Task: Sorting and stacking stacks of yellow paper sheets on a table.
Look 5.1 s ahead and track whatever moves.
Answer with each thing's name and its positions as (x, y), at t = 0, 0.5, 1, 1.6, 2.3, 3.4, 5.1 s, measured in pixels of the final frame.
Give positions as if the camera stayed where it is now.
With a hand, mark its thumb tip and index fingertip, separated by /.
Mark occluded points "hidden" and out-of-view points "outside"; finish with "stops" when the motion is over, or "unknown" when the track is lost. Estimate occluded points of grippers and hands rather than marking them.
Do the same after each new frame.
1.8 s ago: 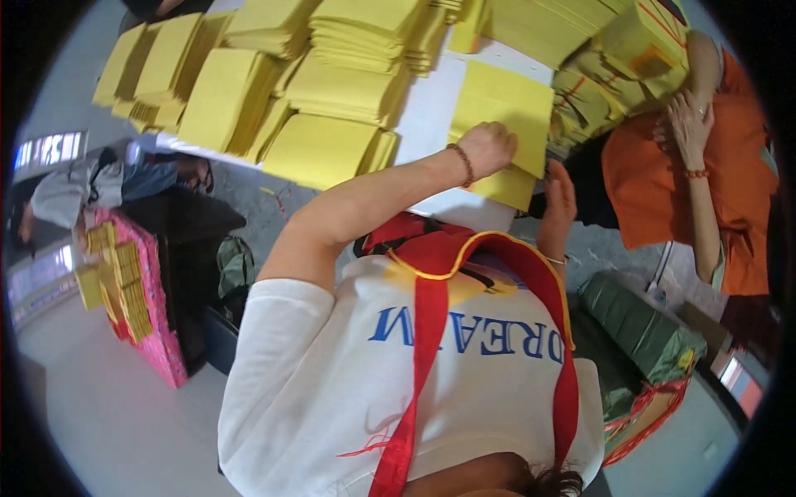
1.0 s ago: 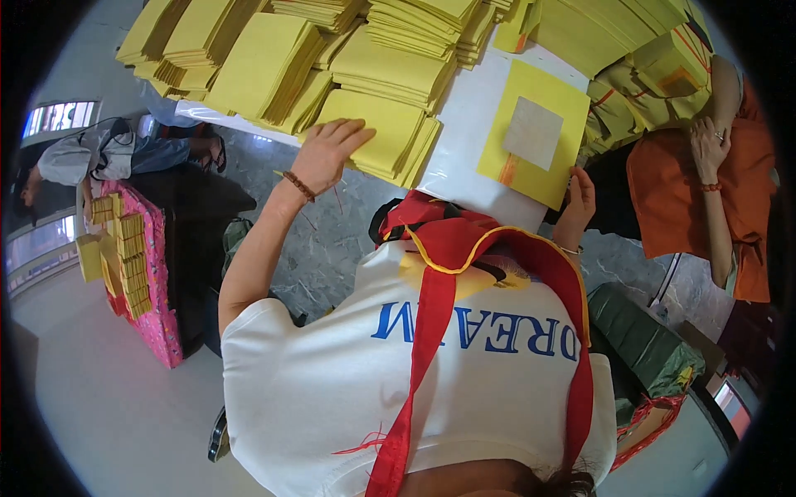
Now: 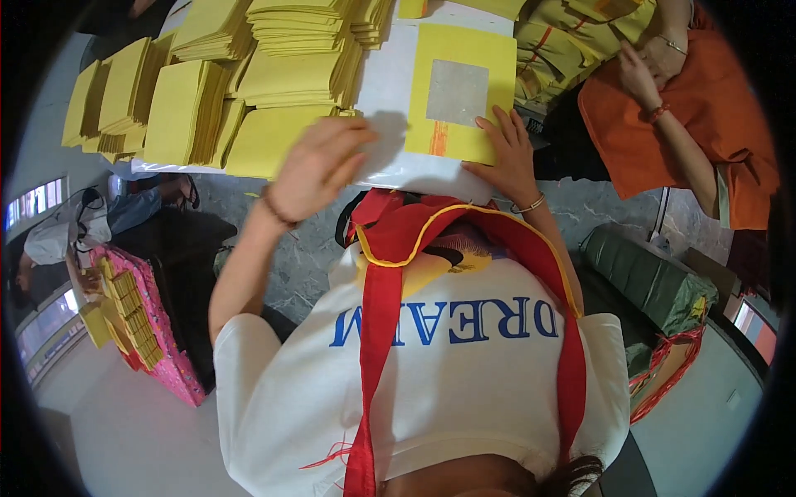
left hand: (360, 168)/(371, 132) (428, 139)/(422, 132) (423, 121)/(417, 121) (420, 118)/(419, 124) (428, 138)/(449, 127) (427, 133)/(452, 125) (425, 120)/(422, 118)
right hand: (467, 166)/(480, 121) (477, 150)/(488, 123) (490, 138)/(497, 118) (494, 135)/(499, 118) (496, 131)/(498, 120) (501, 130)/(499, 111) (504, 132)/(504, 114)

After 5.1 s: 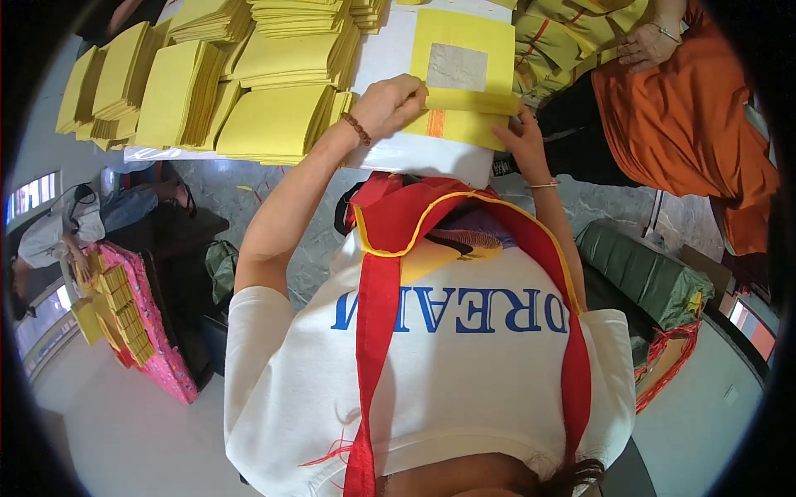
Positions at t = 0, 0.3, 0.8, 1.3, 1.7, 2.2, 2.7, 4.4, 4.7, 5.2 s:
yellow paper sheet with silver square: (461, 75) (462, 73) (463, 108) (460, 89) (458, 87) (460, 90) (458, 89) (475, 75) (481, 135) (278, 123)
left hand: (421, 103)/(418, 102) (428, 101)/(417, 62) (407, 117)/(427, 107) (418, 93)/(403, 97) (416, 81)/(401, 87) (458, 91)/(451, 62) (472, 114)/(471, 83) (444, 98)/(467, 72) (433, 138)/(467, 114) (260, 145)/(274, 116)
right hand: (501, 118)/(500, 100) (503, 112)/(500, 100) (495, 134)/(497, 110) (492, 117)/(504, 92) (489, 104)/(500, 82) (488, 106)/(498, 87) (462, 135)/(479, 98) (451, 143)/(483, 109) (456, 133)/(460, 113) (468, 139)/(474, 113)

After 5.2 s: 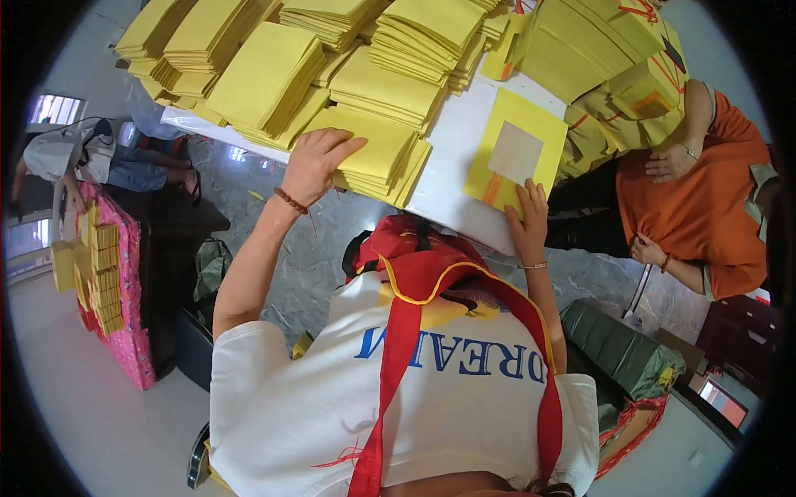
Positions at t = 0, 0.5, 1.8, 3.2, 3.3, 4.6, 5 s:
yellow paper sheet with silver square: (361, 144) (363, 146) (384, 180) hidden hidden hidden hidden
stack of folded yellow papers: (368, 154) (368, 154) (383, 181) (408, 170) (406, 166) (418, 153) (421, 158)
left hand: (334, 158)/(360, 136) (355, 182)/(364, 152) (350, 188)/(362, 184) (372, 174)/(372, 141) (372, 169)/(371, 137) (399, 185)/(384, 129) (406, 185)/(376, 116)
right hand: (508, 207)/(519, 187) (412, 175)/(434, 150) (418, 198)/(439, 162) (423, 202)/(444, 157) (423, 198)/(443, 152) (476, 204)/(494, 130) (418, 198)/(448, 133)

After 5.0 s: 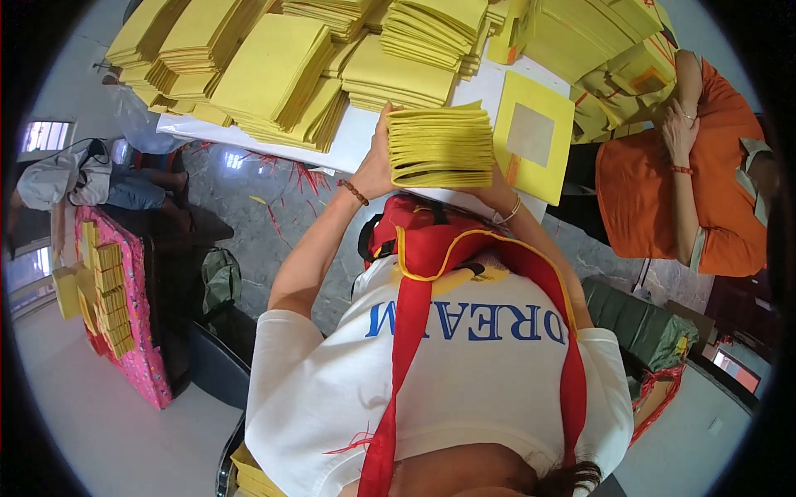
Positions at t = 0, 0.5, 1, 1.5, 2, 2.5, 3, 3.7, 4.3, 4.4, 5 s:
stack of folded yellow papers: (440, 147) (468, 135) (524, 158) (524, 154) (530, 154) (526, 147) (526, 148) (412, 171) (381, 149) (379, 142) (377, 134)
left hand: (425, 175)/(387, 108) (468, 169)/(418, 106) (494, 162)/(490, 121) (483, 144)/(495, 115) (514, 153)/(507, 116) (517, 146)/(519, 115) (526, 162)/(513, 116) (379, 183)/(357, 160) (362, 169)/(357, 157) (362, 161)/(354, 151) (371, 157)/(354, 156)
right hand: (440, 187)/(460, 121) (474, 151)/(477, 116) (527, 152)/(486, 136) (529, 144)/(489, 129) (526, 134)/(489, 120) (526, 134)/(488, 119) (532, 139)/(494, 119) (434, 150)/(423, 125) (421, 166)/(439, 131) (415, 157)/(433, 120) (405, 143)/(435, 113)

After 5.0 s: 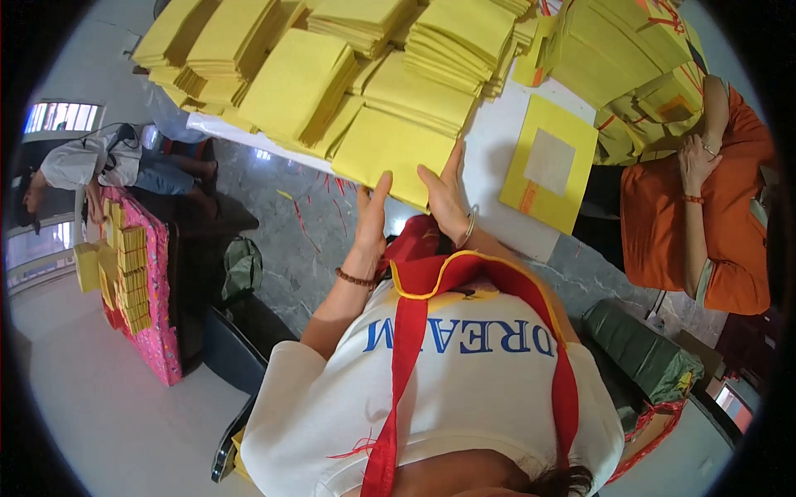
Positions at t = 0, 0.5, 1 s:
left hand: (389, 176)/(373, 172) (369, 189)/(362, 187) (478, 235)/(487, 225)
right hand: (420, 167)/(453, 136) (422, 167)/(461, 144) (543, 181)/(554, 161)

